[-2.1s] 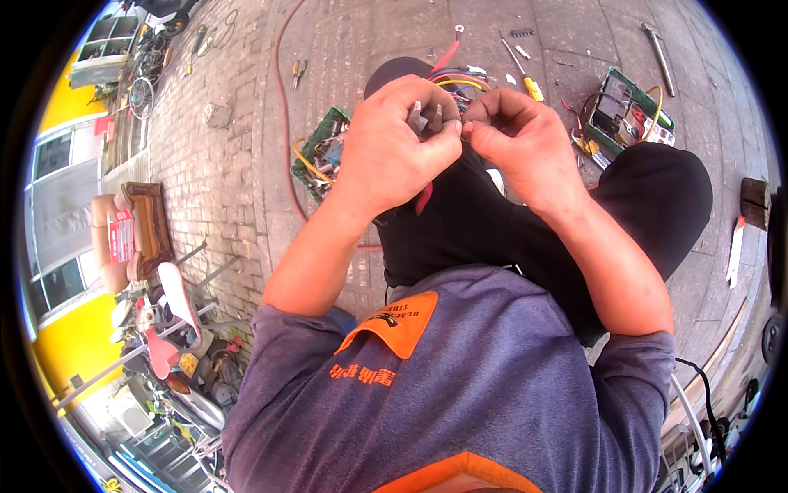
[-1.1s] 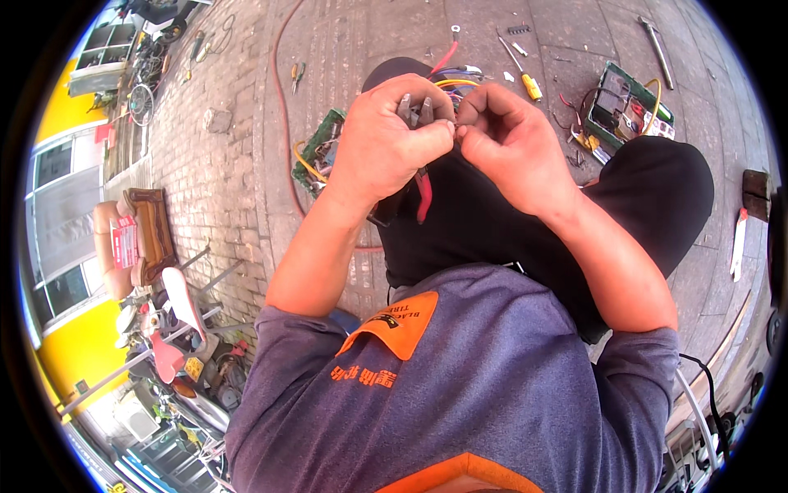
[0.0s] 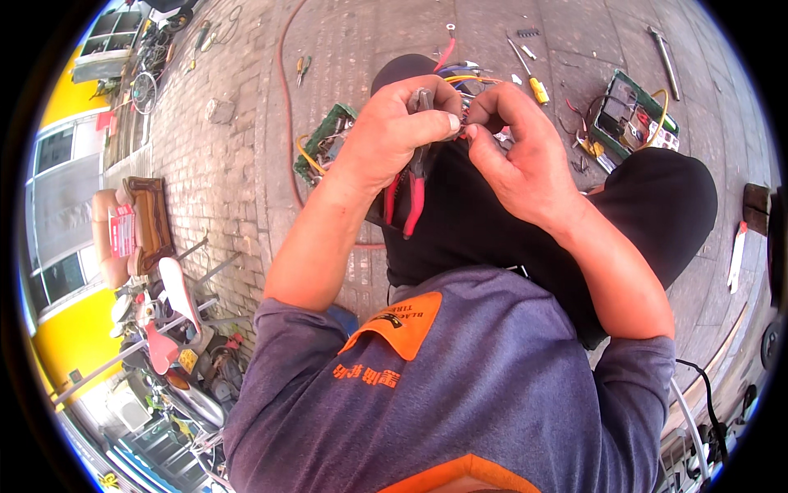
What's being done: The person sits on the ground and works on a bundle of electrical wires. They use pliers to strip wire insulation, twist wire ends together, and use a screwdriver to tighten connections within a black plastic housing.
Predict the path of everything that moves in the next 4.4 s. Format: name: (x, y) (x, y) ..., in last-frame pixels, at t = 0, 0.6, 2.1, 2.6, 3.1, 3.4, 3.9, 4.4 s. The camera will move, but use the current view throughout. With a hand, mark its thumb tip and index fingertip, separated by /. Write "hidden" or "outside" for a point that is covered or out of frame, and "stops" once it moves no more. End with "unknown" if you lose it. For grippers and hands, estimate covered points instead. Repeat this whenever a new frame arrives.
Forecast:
red-handled pliers: (415, 166) (416, 162) (414, 166) (419, 159) (410, 155) (408, 159) (292, 198) hidden
black controller box with wire bundle: (458, 96) (451, 128) (449, 119) (465, 122) (446, 128) (436, 140) (412, 155) (405, 154)
left hand: (461, 120)/(457, 118) (459, 108)/(462, 111) (458, 133)/(455, 111) (460, 124)/(459, 121) (435, 110)/(442, 106) (429, 113)/(441, 98) (297, 170)/(304, 152) (399, 237)/(406, 232)
right hand: (474, 134)/(481, 123) (481, 134)/(480, 114) (479, 131)/(490, 124) (508, 110)/(511, 103) (528, 94)/(525, 82) (457, 135)/(460, 123) (480, 121)/(476, 130) (537, 88)/(523, 98)

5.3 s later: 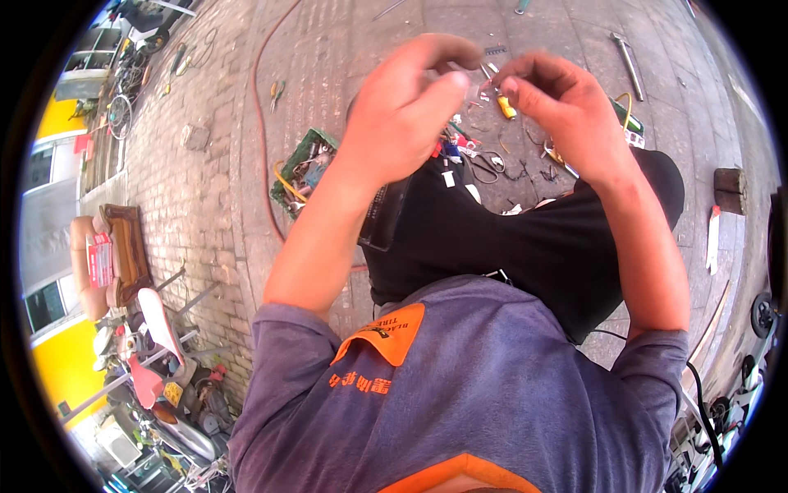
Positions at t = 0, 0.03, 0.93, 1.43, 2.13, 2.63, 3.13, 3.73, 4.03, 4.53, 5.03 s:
black controller box with wire bundle: (394, 200) (396, 197) (453, 145) (462, 147) (456, 144) (458, 144) (457, 145) (464, 136) (470, 138) (466, 138) (462, 136)
left hand: (452, 80)/(462, 63) (476, 77)/(484, 61) (493, 93)/(494, 82) (494, 97)/(495, 81) (493, 90)/(499, 97) (488, 74)/(495, 96) (490, 94)/(499, 105) (474, 92)/(483, 102) (480, 89)/(483, 109) (484, 106)/(483, 123) (467, 83)/(467, 97)
right hand: (504, 82)/(499, 87) (507, 77)/(502, 83) (514, 96)/(513, 100) (513, 103)/(516, 93) (529, 86)/(514, 95) (522, 90)/(515, 98) (526, 78)/(517, 102) (509, 108)/(512, 90) (505, 119)/(514, 106) (506, 131)/(508, 119) (524, 105)/(525, 98)

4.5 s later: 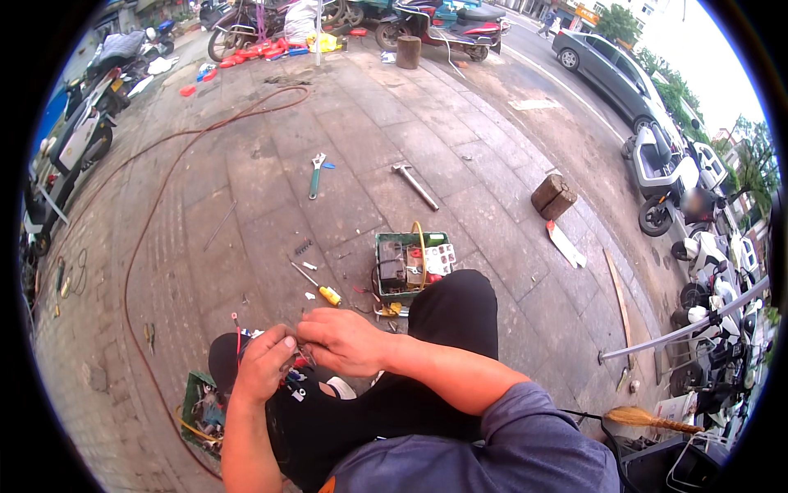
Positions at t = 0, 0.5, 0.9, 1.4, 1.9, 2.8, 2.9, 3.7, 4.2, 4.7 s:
left hand: (290, 337)/(297, 348) (272, 325)/(278, 334) (275, 324)/(280, 339) (281, 325)/(282, 340) (288, 324)/(293, 337) (289, 333)/(297, 340) (289, 333)/(296, 339) (290, 336)/(286, 331) (297, 341)/(292, 336) (298, 340)/(296, 331)
right hand: (311, 350)/(309, 340) (314, 323)/(314, 316) (305, 342)/(303, 331) (305, 346)/(303, 336) (303, 338)/(303, 333) (303, 330)/(299, 326) (303, 329)/(298, 325) (305, 325)/(306, 322) (310, 323)/(310, 321) (315, 324)/(313, 316)

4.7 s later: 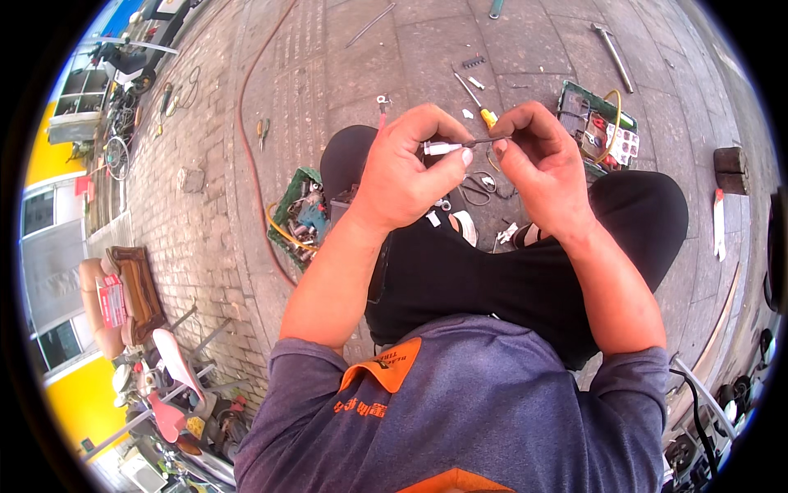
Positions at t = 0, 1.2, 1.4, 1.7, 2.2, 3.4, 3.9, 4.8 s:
black controller box with wire bundle: (433, 210) (425, 203) (427, 203) (432, 204) (434, 207) (416, 195) (405, 164) (434, 170)
large metal scissors: (472, 187) (472, 187) (472, 187) (472, 187) (472, 187) (472, 187) (469, 185) (479, 142)
left hand: (463, 158)/(462, 146) (454, 146)/(456, 124) (457, 150)/(455, 127) (461, 157)/(461, 135) (462, 155)/(458, 137) (428, 118)/(433, 116) (392, 115)/(409, 105) (412, 112)/(422, 102)
right hand: (495, 146)/(496, 134) (483, 145)/(488, 135) (475, 144)/(479, 135) (476, 146)/(478, 136) (483, 146)/(482, 139) (510, 106)/(503, 108) (486, 189)/(485, 188) (504, 150)/(505, 145)

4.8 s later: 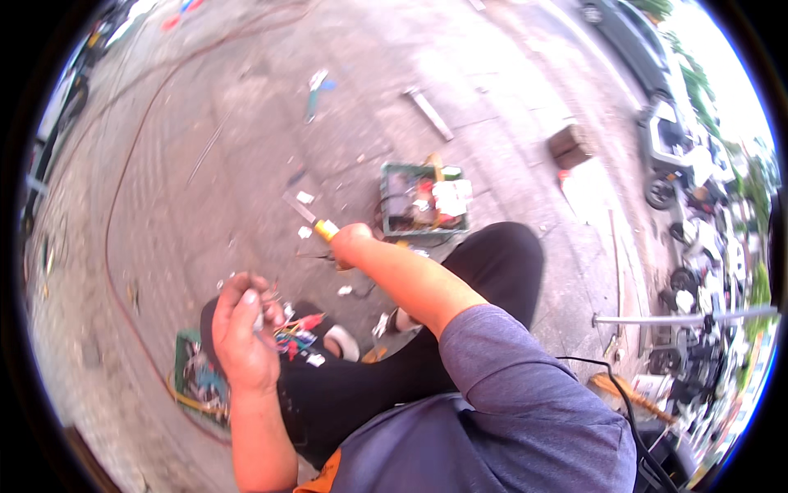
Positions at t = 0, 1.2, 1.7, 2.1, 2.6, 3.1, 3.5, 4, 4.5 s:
black controller box with wire bundle: (286, 338) (272, 342) (278, 337) (289, 348) (279, 368) stops
large metal scissors: (323, 258) (252, 287) (278, 288) (299, 283) (322, 283) stops
left hand: (249, 295)/(254, 279) (226, 280)/(227, 261) (217, 282)/(224, 271) (231, 286)/(237, 275) (238, 294)/(250, 284) (240, 294)/(251, 285) (240, 293)/(250, 285) (241, 291)/(252, 282) (244, 292)/(257, 281)
right hand: (346, 258)/(345, 252) (282, 319)/(291, 291) (314, 319)/(330, 287) (329, 308)/(339, 273) (348, 301)/(350, 271) (355, 297)/(357, 277) (351, 297)/(355, 276) (351, 299)/(350, 274) (349, 305)/(347, 276)

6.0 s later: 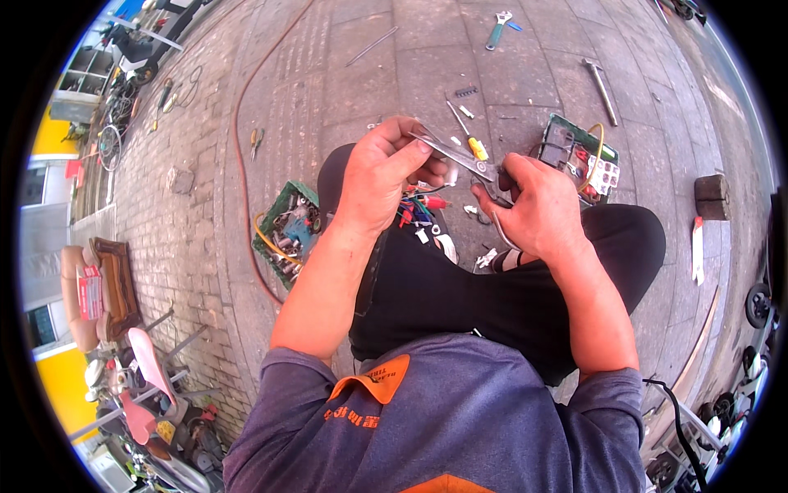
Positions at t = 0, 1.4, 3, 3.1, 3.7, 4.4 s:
black controller box with wire bundle: (406, 216) (407, 217) (403, 218) (402, 218) (416, 219) (423, 222)
left hand: (421, 140)/(429, 135) (429, 140)/(435, 135) (418, 138)/(426, 136) (417, 137)/(425, 135) (444, 157)/(446, 147) (457, 164)/(456, 152)
right hand: (482, 191)/(516, 186) (496, 194)/(508, 164) (493, 186)/(512, 174) (491, 184)/(509, 173) (469, 172)/(476, 156) (467, 179)/(478, 166)

